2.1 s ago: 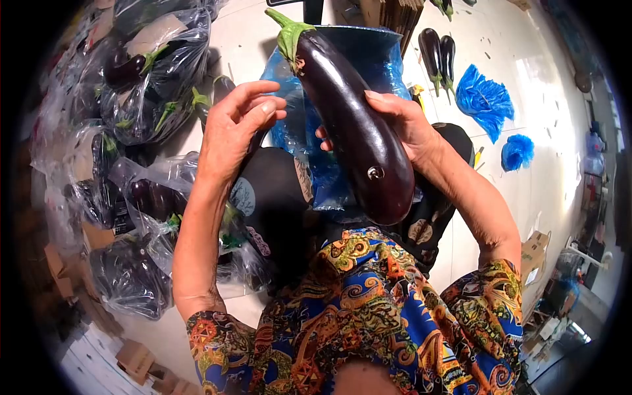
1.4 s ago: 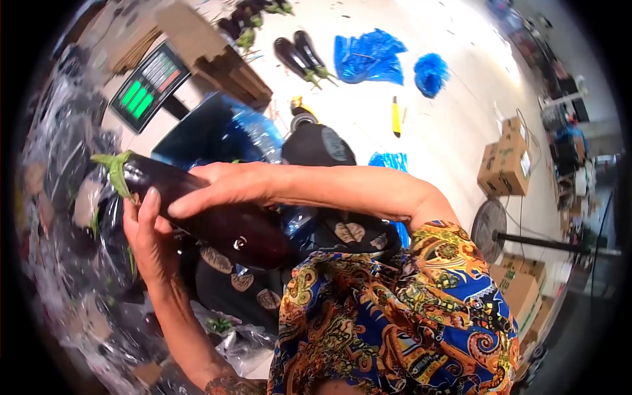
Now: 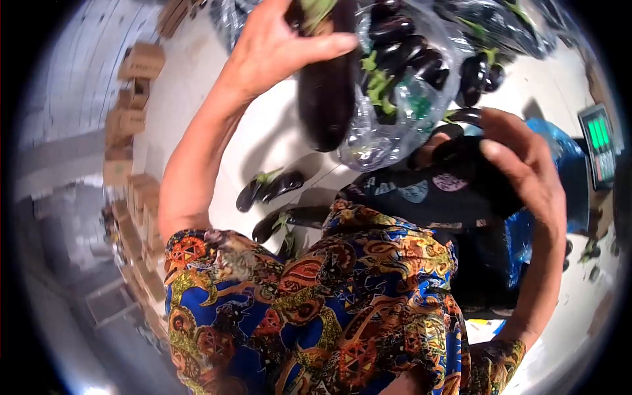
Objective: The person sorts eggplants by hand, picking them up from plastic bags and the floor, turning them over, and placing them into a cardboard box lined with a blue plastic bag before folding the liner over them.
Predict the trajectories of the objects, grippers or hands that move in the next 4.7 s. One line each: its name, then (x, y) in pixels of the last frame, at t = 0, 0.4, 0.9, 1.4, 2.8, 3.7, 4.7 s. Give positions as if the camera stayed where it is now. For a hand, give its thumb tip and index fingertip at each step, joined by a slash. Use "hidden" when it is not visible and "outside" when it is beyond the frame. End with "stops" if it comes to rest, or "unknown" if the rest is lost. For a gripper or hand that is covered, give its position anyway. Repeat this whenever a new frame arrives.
large eggplant with a round blemish: (327, 74) (257, 170) (253, 193) hidden hidden hidden (254, 160)
long glossy dark eggplant: hidden (401, 53) (401, 53) (409, 46) (604, 201) (518, 198) hidden
left hand: (350, 41)/outside (258, 179)/(259, 152) (251, 203)/(252, 192) (402, 75)/(397, 59) (593, 215)/(594, 167) (517, 116)/(513, 112) (405, 64)/(396, 42)
right hand: (487, 145)/(483, 114) (537, 134)/(532, 124) (540, 148)/(531, 145) (540, 170)/(535, 165) (602, 212)/(589, 181) (523, 180)/(519, 176) (521, 215)/(523, 207)

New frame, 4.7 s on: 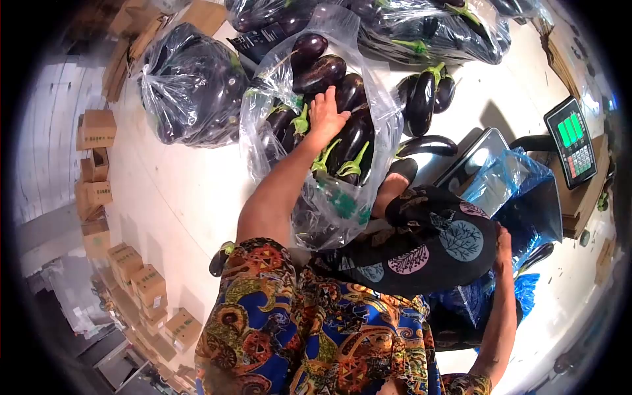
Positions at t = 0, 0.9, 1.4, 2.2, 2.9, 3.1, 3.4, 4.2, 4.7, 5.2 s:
eggplant with yellow-green scars: (353, 138) (349, 157) (354, 115) (550, 268) (547, 234) (538, 218) (539, 228) (472, 106) (444, 131) (447, 122)
open clear plastic bag with green print: (322, 133) (322, 146) (333, 133) stops
left hand: (345, 112)/(332, 88) (354, 193)/(341, 160) (298, 59)/(330, 37) (569, 242)/(562, 206) (605, 193)/(588, 169) (568, 189)/(558, 142) (553, 267)/(560, 184) (490, 122)/(476, 88) (452, 148)/(441, 113) (451, 134)/(462, 116)
right hand: (486, 233)/(488, 223) (403, 222)/(399, 219) (413, 210)/(424, 151) (551, 277)/(547, 236) (562, 238)/(551, 194) (544, 217)/(528, 187) (537, 218)/(522, 194) (511, 216)/(510, 197) (482, 225)/(485, 208) (480, 235)/(480, 207)

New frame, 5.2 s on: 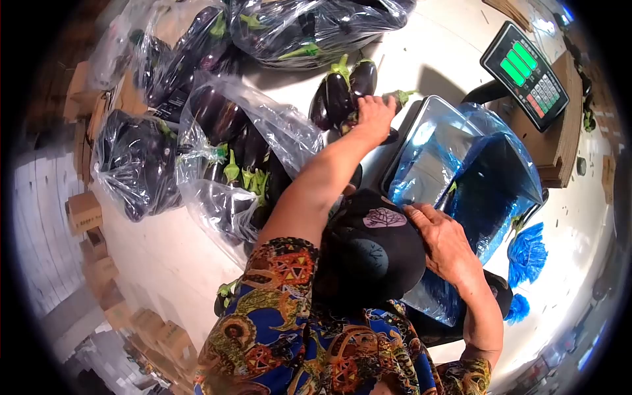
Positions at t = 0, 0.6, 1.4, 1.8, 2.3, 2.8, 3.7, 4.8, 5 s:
plump eggplant with a broad green cap: (227, 120) (227, 120) (232, 118) (221, 122) (158, 107) (508, 248) (453, 209) (542, 234) (526, 229)
left hand: (383, 122)/(389, 99) (385, 127)/(394, 102) (235, 134)/(219, 106) (226, 139)/(201, 116) (103, 130)/(160, 73) (534, 245)/(528, 207) (475, 202)/(477, 179) (540, 266)/(550, 210) (538, 241)/(537, 201)
right hand: (420, 239)/(410, 208) (414, 236)/(406, 206) (420, 229)/(409, 201) (431, 236)/(423, 207) (455, 229)/(456, 204) (498, 231)/(507, 215) (493, 250)/(494, 244) (505, 256)/(555, 228) (501, 267)/(533, 226)

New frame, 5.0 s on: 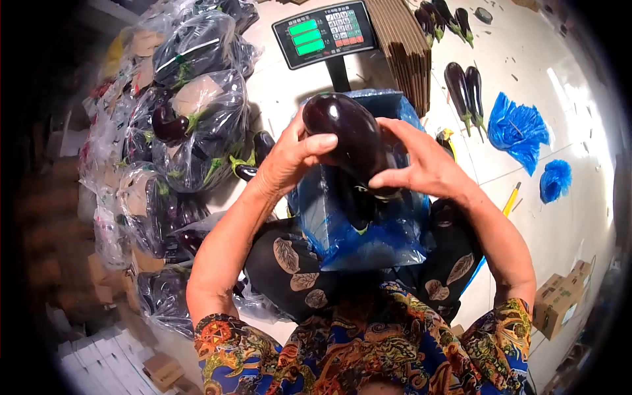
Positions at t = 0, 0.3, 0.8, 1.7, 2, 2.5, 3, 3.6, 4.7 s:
plump eggplant with a broad green cap: (348, 138) (364, 171) (367, 174) (362, 170) stops
smooth reddish-purple eggplant: (172, 249) (172, 249) (172, 249) (172, 249) (174, 260) (165, 263) (236, 179) (284, 157) (228, 184)
left hand: (336, 138)/(344, 109) (372, 158)/(358, 140) (379, 145)/(354, 143) (221, 277)/(219, 274) (201, 257)/(187, 259) (187, 260)/(195, 251) (239, 253)/(231, 181) (229, 170)/(231, 119) (228, 169)/(230, 166)
right hand: (376, 182)/(377, 123) (394, 173)/(391, 149) (402, 187)/(397, 173) (381, 190)/(360, 174) (382, 198)/(366, 180) (373, 197)/(354, 179) (288, 147)/(284, 173) (339, 208)/(331, 146) (379, 184)/(361, 166)

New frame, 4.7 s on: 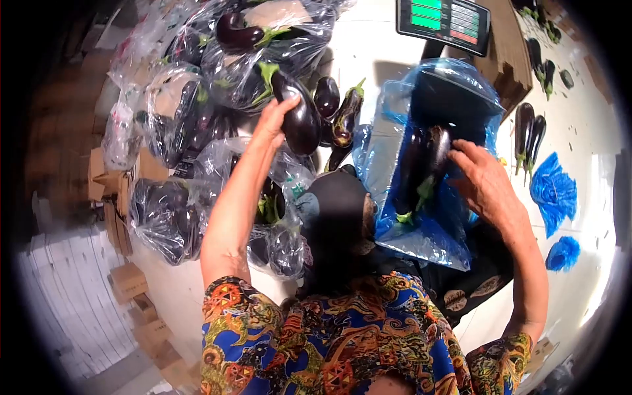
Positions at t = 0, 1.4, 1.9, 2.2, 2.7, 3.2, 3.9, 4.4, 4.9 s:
smooth reddish-purple eggplant: (295, 112) (326, 109) stops
long eggplant with thin scratches: hidden (241, 179) (222, 172) (189, 175) (353, 147) (407, 134) (323, 127) (287, 117) (280, 116)
left hand: (298, 97)/(297, 95) (259, 186)/(243, 177) (233, 173)/(229, 167) (171, 186)/(206, 165) (328, 188)/(334, 110) (335, 105)/(331, 86) (293, 122)/(301, 80) (272, 112)/(269, 99) (283, 103)/(271, 86)
right hand: (461, 181)/(456, 157) (447, 186)/(438, 164) (455, 187)/(444, 167) (448, 184)/(439, 161) (464, 140)/(429, 145) (433, 193)/(439, 125) (404, 183)/(400, 164) (405, 193)/(402, 177) (405, 196)/(402, 180)

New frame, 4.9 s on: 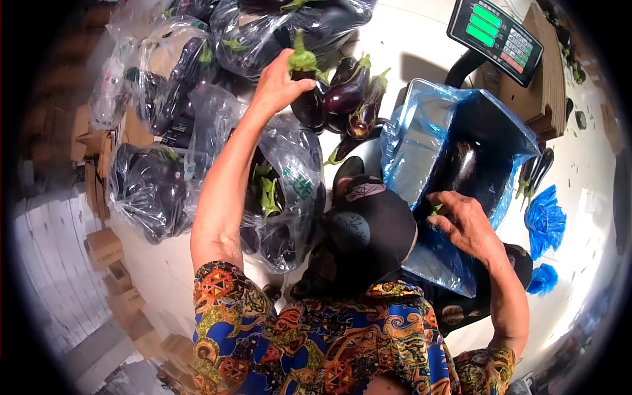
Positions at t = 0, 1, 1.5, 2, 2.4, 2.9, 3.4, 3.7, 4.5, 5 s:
long eggplant with thin scratches: (307, 97) (327, 81) stops
glossy eggplant with a yellow-marked tip: hidden (228, 150) (208, 171) (313, 117) (496, 173) (485, 194) (439, 196) (428, 187) (431, 195) (430, 200)
left hand: (311, 81)/(299, 58) (228, 156)/(222, 148) (208, 176)/(193, 161) (218, 102)/(268, 29) (510, 100)/(499, 102) (515, 146)/(503, 140) (464, 191)/(449, 161) (457, 180)/(440, 144) (457, 192)/(441, 162) (270, 153)/(268, 156)
right hand: (435, 218)/(434, 200) (438, 231)/(420, 209) (441, 223)/(424, 204) (462, 201)/(445, 159) (471, 245)/(516, 168) (495, 253)/(492, 206) (503, 255)/(509, 234) (496, 244)/(499, 231) (477, 231)/(480, 215) (470, 234)/(465, 210)

